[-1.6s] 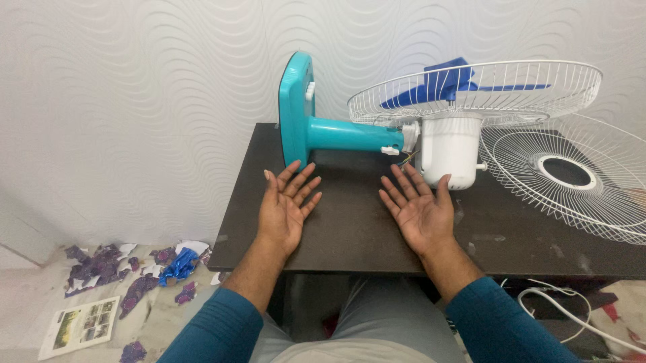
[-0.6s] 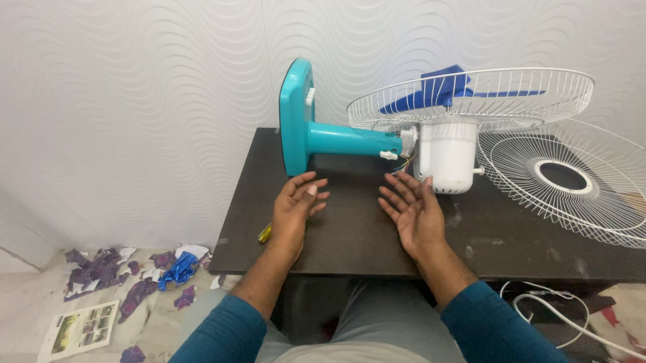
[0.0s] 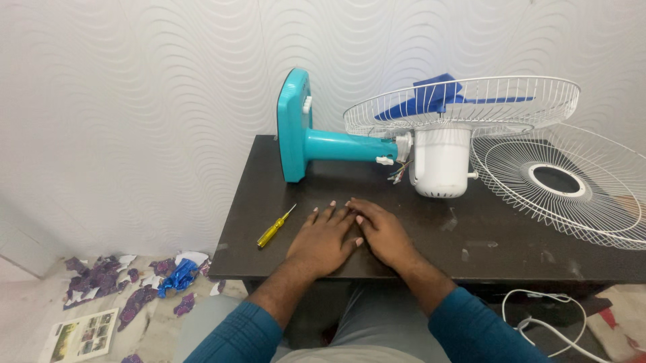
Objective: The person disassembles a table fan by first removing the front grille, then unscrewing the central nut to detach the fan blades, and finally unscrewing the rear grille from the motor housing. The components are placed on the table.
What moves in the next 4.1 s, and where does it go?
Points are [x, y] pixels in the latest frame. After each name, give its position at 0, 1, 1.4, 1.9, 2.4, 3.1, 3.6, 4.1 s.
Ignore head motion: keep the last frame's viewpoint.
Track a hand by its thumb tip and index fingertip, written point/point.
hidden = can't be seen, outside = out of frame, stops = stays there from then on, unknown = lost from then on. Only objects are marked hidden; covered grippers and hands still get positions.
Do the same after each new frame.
yellow screwdriver: [276, 228] [272, 220] [271, 217] [278, 212] [320, 212] [326, 207] stops
left hand: [357, 242]/[352, 211] [306, 223]/[302, 184] [279, 222]/[268, 216] [281, 214]/[271, 216] [323, 222]/[326, 201] [323, 221]/[332, 213] stops
right hand: [359, 218]/[352, 201] [372, 234]/[372, 219] [372, 234]/[374, 219] [372, 234]/[373, 218] [372, 235]/[373, 220] [439, 203]/[449, 179] [525, 205]/[522, 202] [516, 203]/[523, 188]

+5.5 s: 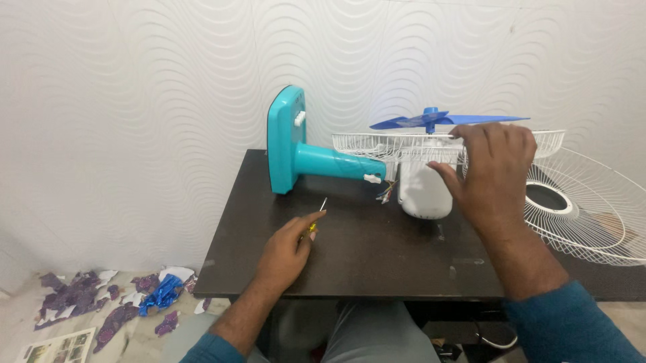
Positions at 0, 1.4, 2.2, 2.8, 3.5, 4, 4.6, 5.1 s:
yellow screwdriver: [315, 224] [286, 205] [302, 216] [316, 202] [285, 219] [286, 221] [278, 222] hidden
teal table fan with blue blades: [407, 164] [390, 159] [384, 163] [388, 165] [358, 165] stops
blue central blade nut: [431, 112] [431, 112] [431, 112] [431, 112] [431, 112] [431, 112] [387, 135] [394, 134]
left hand: [310, 238]/[322, 212] [286, 229]/[300, 196] [302, 232]/[314, 217] [330, 208]/[321, 198] [302, 219]/[294, 211] [304, 218]/[296, 210] [295, 211]/[285, 204] [325, 242]/[352, 213]
right hand: [429, 167]/[458, 132] [411, 257]/[404, 248] [384, 265]/[389, 241] [392, 267]/[386, 248] [377, 271]/[368, 256] [375, 272]/[368, 255] [386, 166]/[399, 150] [380, 163]/[391, 134]

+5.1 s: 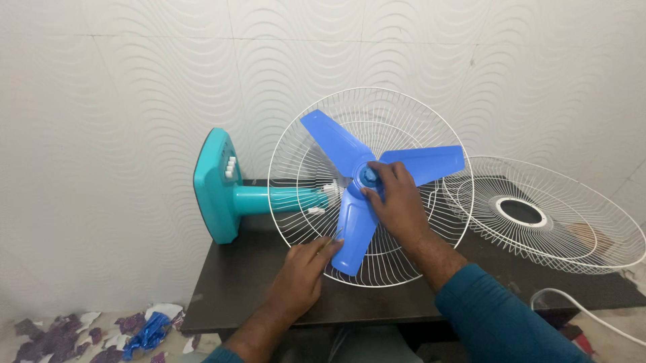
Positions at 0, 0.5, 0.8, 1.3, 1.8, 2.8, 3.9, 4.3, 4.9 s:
left hand: [317, 268]/[340, 239] [339, 257]/[330, 222] [336, 254]/[324, 221] [337, 251]/[330, 228] [335, 251]/[327, 229] stops
right hand: [364, 190]/[372, 162] [366, 188]/[373, 171] [365, 185]/[372, 169] [361, 184]/[369, 168] [356, 182]/[372, 169] [358, 181]/[369, 176] [355, 184]/[374, 175] [356, 186]/[373, 175] [357, 186]/[369, 171]

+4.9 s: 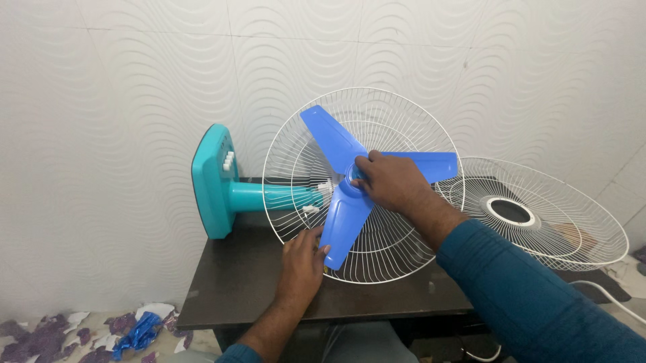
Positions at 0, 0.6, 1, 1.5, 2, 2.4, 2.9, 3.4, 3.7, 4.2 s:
blue central blade nut: [356, 172] [359, 174] [361, 173] [358, 170] [366, 176] stops
right hand: [353, 183]/[365, 168] [356, 181]/[368, 170] [352, 173]/[373, 176] [355, 186]/[350, 160] [361, 190]/[358, 173] [359, 196]/[362, 169] [356, 191]/[360, 157] [363, 190]/[363, 165] [358, 189]/[364, 157] [354, 186]/[364, 158]

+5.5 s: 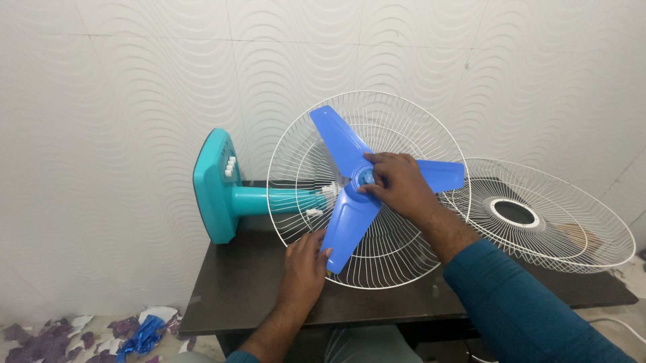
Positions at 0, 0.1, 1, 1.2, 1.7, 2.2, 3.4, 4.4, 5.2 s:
right hand: [361, 191]/[384, 190] [360, 191]/[379, 190] [366, 187]/[373, 172] [369, 184]/[371, 166] stops

